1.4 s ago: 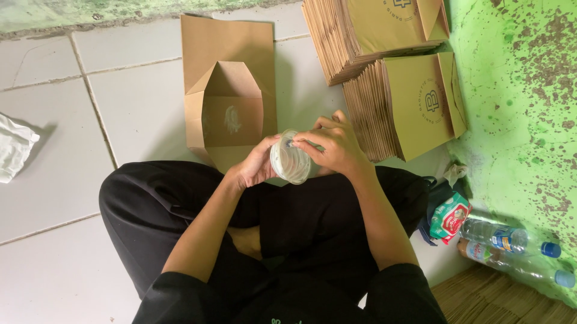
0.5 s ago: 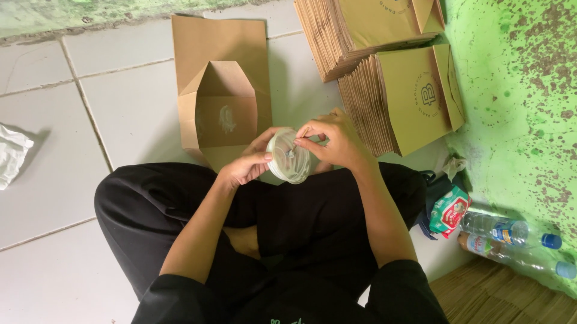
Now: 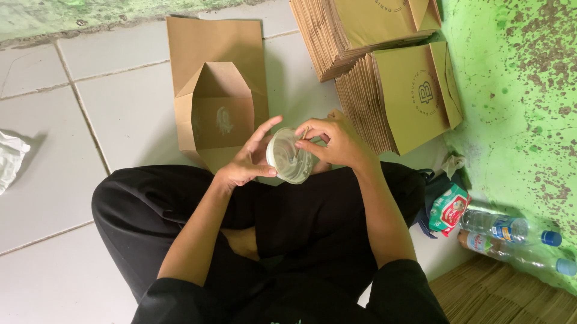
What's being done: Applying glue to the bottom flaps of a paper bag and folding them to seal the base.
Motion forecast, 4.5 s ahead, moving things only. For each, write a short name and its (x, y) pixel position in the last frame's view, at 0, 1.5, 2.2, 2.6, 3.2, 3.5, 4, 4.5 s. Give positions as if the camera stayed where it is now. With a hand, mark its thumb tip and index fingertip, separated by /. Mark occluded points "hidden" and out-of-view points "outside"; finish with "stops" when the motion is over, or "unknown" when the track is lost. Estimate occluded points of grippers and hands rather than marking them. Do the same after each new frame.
brown paper bag: (220, 95) (220, 95) (208, 91) (210, 91) stops
clear plastic glue cup: (289, 156) (264, 133) stops
small glue applicator stick: (297, 149) (294, 104) (229, 113) (231, 108) (232, 116) (232, 115) (233, 119) (237, 119)
left hand: (276, 175)/(279, 118) (274, 156)/(257, 133) (272, 171)/(267, 133) (267, 161)/(268, 135) (264, 153)/(269, 136) stops
right hand: (298, 143)/(301, 138) (313, 94)/(321, 86) (243, 114)/(243, 112) (248, 114)/(249, 116) (250, 118)/(251, 119) (250, 118)/(250, 122) (255, 120)/(254, 127) (258, 117)/(258, 125)

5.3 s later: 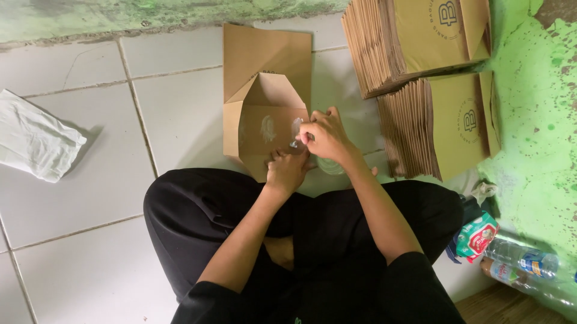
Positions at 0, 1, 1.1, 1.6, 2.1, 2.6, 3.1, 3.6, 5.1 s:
brown paper bag: (267, 102) (269, 104) (270, 105) (269, 108) (272, 108) (268, 110) (269, 113) (272, 111) (281, 123)
clear plastic glue cup: (331, 162) (331, 162) (331, 162) (331, 162) (331, 162) (331, 162) (331, 162) (331, 162) (331, 143)
small glue applicator stick: (297, 140) (359, 143) (356, 146) (354, 139) (353, 133) (353, 133) (353, 133) (353, 133) (341, 127)
left hand: (310, 165)/(310, 150) (299, 156)/(287, 161) (298, 158)/(284, 137) (288, 160)/(288, 158) (275, 158)/(279, 163) (241, 147)/(246, 129) (252, 149)/(261, 132) (254, 149)/(264, 133) (319, 175)/(306, 122)
right hand: (306, 136)/(311, 142) (355, 138)/(353, 133) (350, 147)/(347, 143) (332, 133)/(330, 129) (298, 142)/(298, 125) (299, 140)/(291, 126) (298, 134)/(291, 117) (301, 151)/(300, 139) (330, 108)/(329, 109)

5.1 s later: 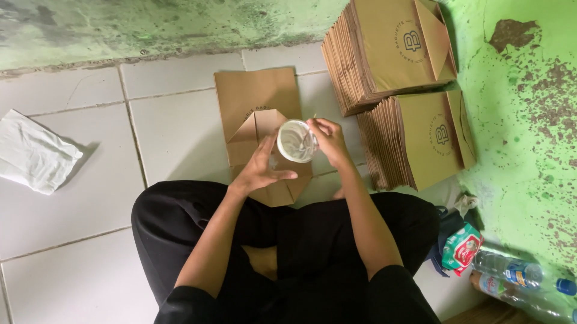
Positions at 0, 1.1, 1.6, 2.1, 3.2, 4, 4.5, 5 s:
clear plastic glue cup: (296, 141) (272, 146) (272, 150) (272, 147) (287, 151) (286, 149) (282, 147) (283, 139)
small glue applicator stick: (309, 130) (272, 132) (263, 136) (268, 134) (292, 139) (295, 143) (288, 145) (298, 129)
left hand: (297, 179)/(283, 130) (257, 131)/(286, 147) (260, 135)/(290, 150) (260, 128)/(289, 142) (289, 176)/(283, 125) (295, 175)/(282, 155) (292, 167)/(272, 142) (299, 161)/(269, 124)
right hand: (307, 118)/(307, 120) (291, 141)/(288, 139) (284, 144)/(280, 145) (287, 140)/(284, 142) (301, 138)/(301, 137) (299, 140)/(302, 138) (292, 145)/(294, 143) (311, 123)/(312, 122)

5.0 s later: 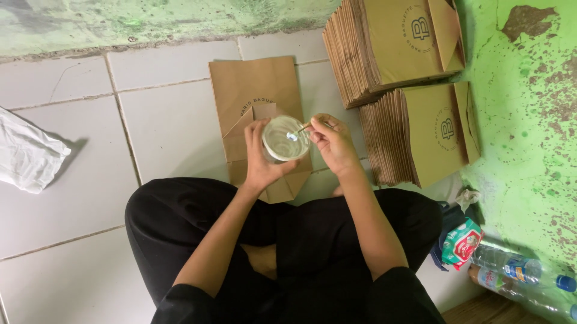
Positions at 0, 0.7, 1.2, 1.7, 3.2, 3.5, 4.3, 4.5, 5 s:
clear plastic glue cup: (285, 140) (326, 166) stops
small glue applicator stick: (301, 130) (292, 120) (263, 126) (254, 132) (258, 122) (254, 131) (270, 113) stops
left hand: (300, 160)/(269, 121) (288, 178)/(289, 153) (237, 153)/(236, 128) (242, 160)/(241, 134) (239, 160)/(242, 136) (240, 160)/(243, 137) (245, 159)/(249, 123) stops
right hand: (313, 120)/(314, 119) (307, 117)/(313, 115) (271, 117)/(276, 110) (259, 122)/(261, 115) (264, 112)/(268, 113) (258, 123)/(263, 122) (279, 110)/(288, 109) (279, 112)/(288, 110) (282, 113)/(278, 116)

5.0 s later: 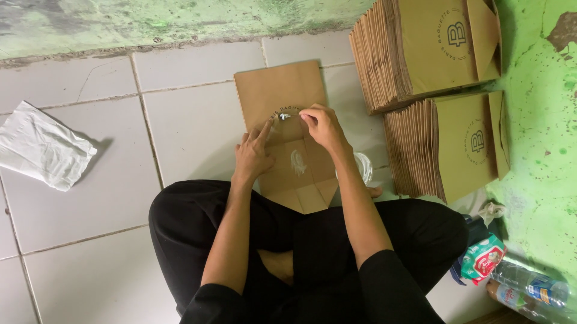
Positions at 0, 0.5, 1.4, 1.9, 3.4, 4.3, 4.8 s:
small glue applicator stick: (292, 115) (293, 117) (296, 116) (295, 114) (308, 120) (313, 126) (327, 131)
right hand: (303, 114)/(299, 116) (304, 117)/(300, 119) (307, 119)/(303, 118) (306, 118)/(303, 117) (319, 130)/(314, 125) (330, 131)/(337, 140) (344, 135)/(342, 143)

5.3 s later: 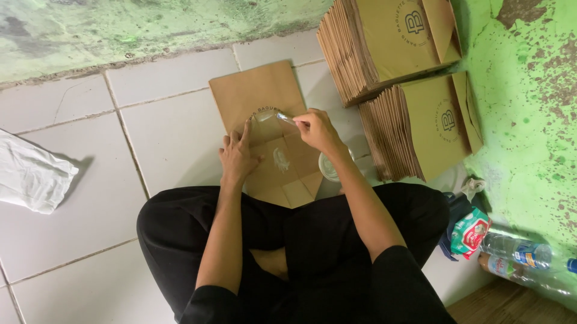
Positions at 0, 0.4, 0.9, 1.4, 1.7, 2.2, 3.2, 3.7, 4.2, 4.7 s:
brown paper bag: (268, 134) (266, 133) (269, 132) (274, 119) stops
clear plastic glue cup: (334, 165) (334, 165) (334, 165) (334, 165) (334, 165) (334, 165) (311, 153) (312, 158) (316, 159) (320, 162)
small glue applicator stick: (288, 120) (304, 120) (310, 122) (319, 122) (345, 123) (342, 150) (340, 139) (321, 140) (331, 145) (338, 151)
left hand: (261, 159)/(247, 123) (261, 159)/(247, 123) (261, 160)/(247, 123) (257, 155)/(238, 116) (244, 138)/(225, 106) (321, 190)/(328, 142) (293, 149)/(305, 133) (292, 137)/(321, 149) (304, 150)/(312, 139) (319, 184)/(314, 139)
right hand: (298, 123)/(292, 121) (317, 121)/(322, 130) (321, 121)/(323, 129) (331, 124)/(329, 128) (355, 127)/(351, 119) (352, 150)/(343, 142) (345, 134)/(349, 123) (331, 142)/(329, 144) (336, 144)/(334, 144) (342, 143)/(342, 142)

